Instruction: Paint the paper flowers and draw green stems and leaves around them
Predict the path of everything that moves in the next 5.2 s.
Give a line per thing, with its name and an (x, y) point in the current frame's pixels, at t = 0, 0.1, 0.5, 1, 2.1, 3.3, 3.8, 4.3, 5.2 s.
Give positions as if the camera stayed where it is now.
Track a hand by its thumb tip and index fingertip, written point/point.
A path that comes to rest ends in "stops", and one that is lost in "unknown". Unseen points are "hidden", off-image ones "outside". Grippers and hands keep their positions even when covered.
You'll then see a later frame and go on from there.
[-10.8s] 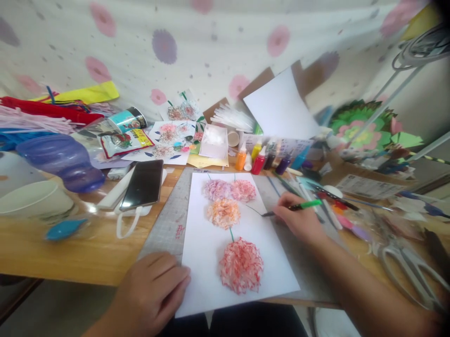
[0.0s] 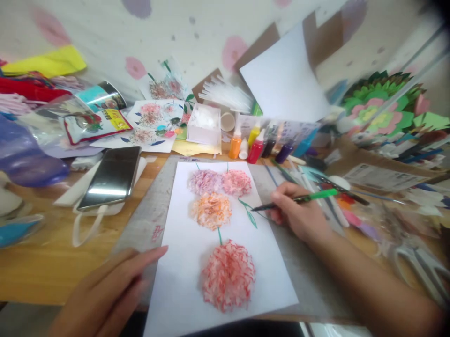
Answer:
black and green dual-tip marker: (292, 201) (290, 204) (289, 206) (292, 206) (294, 189) (283, 203) (323, 195) (299, 210) (297, 209)
bright green marker cap: (324, 194) (322, 203) (316, 200) (319, 198) (349, 184) (235, 182) (201, 176) hidden hidden
dark green marker cap: hidden hidden (192, 184) (199, 183) (219, 191) (329, 226) (384, 203) (335, 204) (330, 205)
right hand: (269, 193)/(276, 205) (263, 202)/(273, 206) (266, 208)/(276, 213) (267, 207)/(277, 214) (266, 185)/(269, 189) (250, 192)/(251, 207) (318, 184)/(302, 183) (264, 208)/(274, 216) (262, 204)/(271, 213)

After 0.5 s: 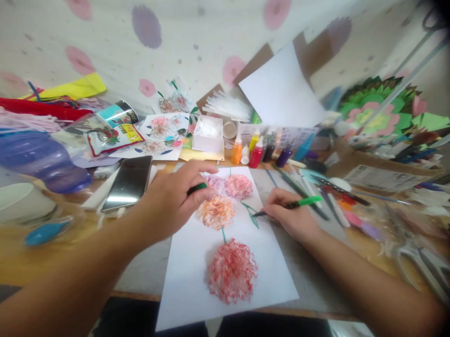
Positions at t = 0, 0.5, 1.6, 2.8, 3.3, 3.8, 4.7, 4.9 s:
black and green dual-tip marker: (286, 207) (289, 206) (285, 189) (277, 202) (312, 194) (295, 210) stops
bright green marker cap: (310, 200) (312, 198) (329, 183) (235, 184) (206, 180) hidden hidden hidden
dark green marker cap: (198, 187) (204, 186) (222, 193) (316, 220) (360, 198) (326, 203) (321, 203) (322, 200)
left hand: (211, 188)/(214, 175) (218, 182)/(216, 191) (226, 197)/(224, 194) (245, 245)/(241, 179) (212, 178)/(207, 186) (194, 189)/(184, 196) (194, 192)/(183, 196) (193, 193)/(182, 197)
right hand: (265, 209)/(274, 213) (266, 208)/(276, 214) (261, 187)/(264, 190) (248, 193)/(250, 207) (308, 184)/(294, 184) (263, 209)/(273, 216) stops

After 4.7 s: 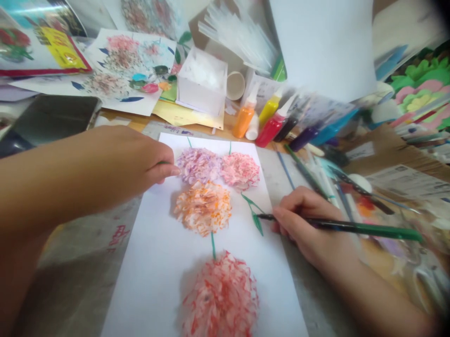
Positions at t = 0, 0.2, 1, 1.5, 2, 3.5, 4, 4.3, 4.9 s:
black and green dual-tip marker: (333, 226) (335, 226) (337, 223) (336, 221) (332, 224) (344, 225) (347, 227) stops
dark green marker cap: (404, 235) (406, 229) (408, 228) (405, 221) (400, 231) (421, 232) (419, 224) stops
left hand: (171, 171)/(154, 175) (170, 173)/(152, 176) (163, 171)/(153, 178) (162, 172)/(152, 178) (163, 171)/(151, 177) (162, 171)/(150, 179) (166, 170)/(149, 177) (170, 169)/(151, 177) (174, 171)/(147, 178)
right hand: (275, 208)/(287, 222) (273, 209)/(287, 224) (274, 208)/(287, 222) (273, 208)/(285, 223) (272, 208)/(284, 223) (277, 207)/(290, 224) (279, 215)/(290, 231) (280, 221)/(294, 240) (280, 221)/(293, 240)

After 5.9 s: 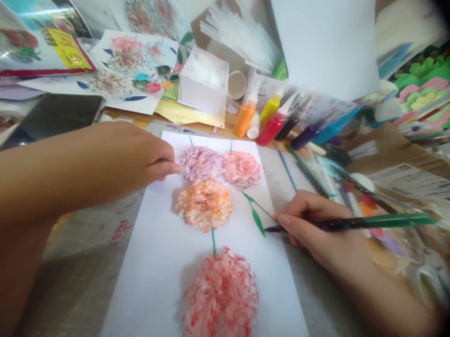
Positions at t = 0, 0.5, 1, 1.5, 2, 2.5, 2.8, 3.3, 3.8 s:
black and green dual-tip marker: (345, 224) (348, 225) (347, 227) (345, 223) (344, 221) (337, 216) (343, 221) (338, 215) (332, 213)
dark green marker cap: (416, 219) (420, 216) (417, 215) (419, 219) (417, 216) (409, 217) (411, 211) (409, 214) (403, 215)
left hand: (168, 169)/(153, 174) (178, 169)/(154, 173) (176, 167)/(152, 173) (176, 165)/(152, 172) (176, 166)/(151, 171) (173, 166)/(153, 174) (167, 167)/(154, 174) (171, 168)/(154, 175) (171, 169)/(156, 175)
right hand: (278, 214)/(291, 231) (282, 217)/(296, 234) (281, 220)/(297, 239) (279, 214)/(289, 231) (277, 212)/(291, 229) (276, 203)/(289, 219) (279, 215)/(290, 230) (277, 204)/(290, 220) (270, 201)/(284, 215)

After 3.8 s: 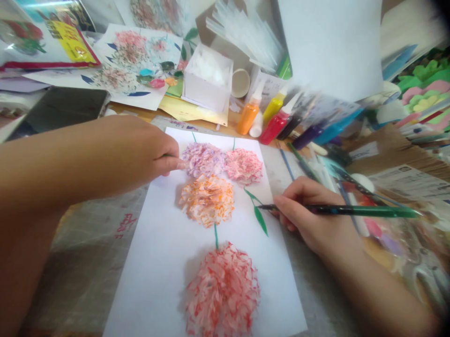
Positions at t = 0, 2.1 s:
right hand: (273, 198)/(285, 212) (283, 197)/(293, 210)

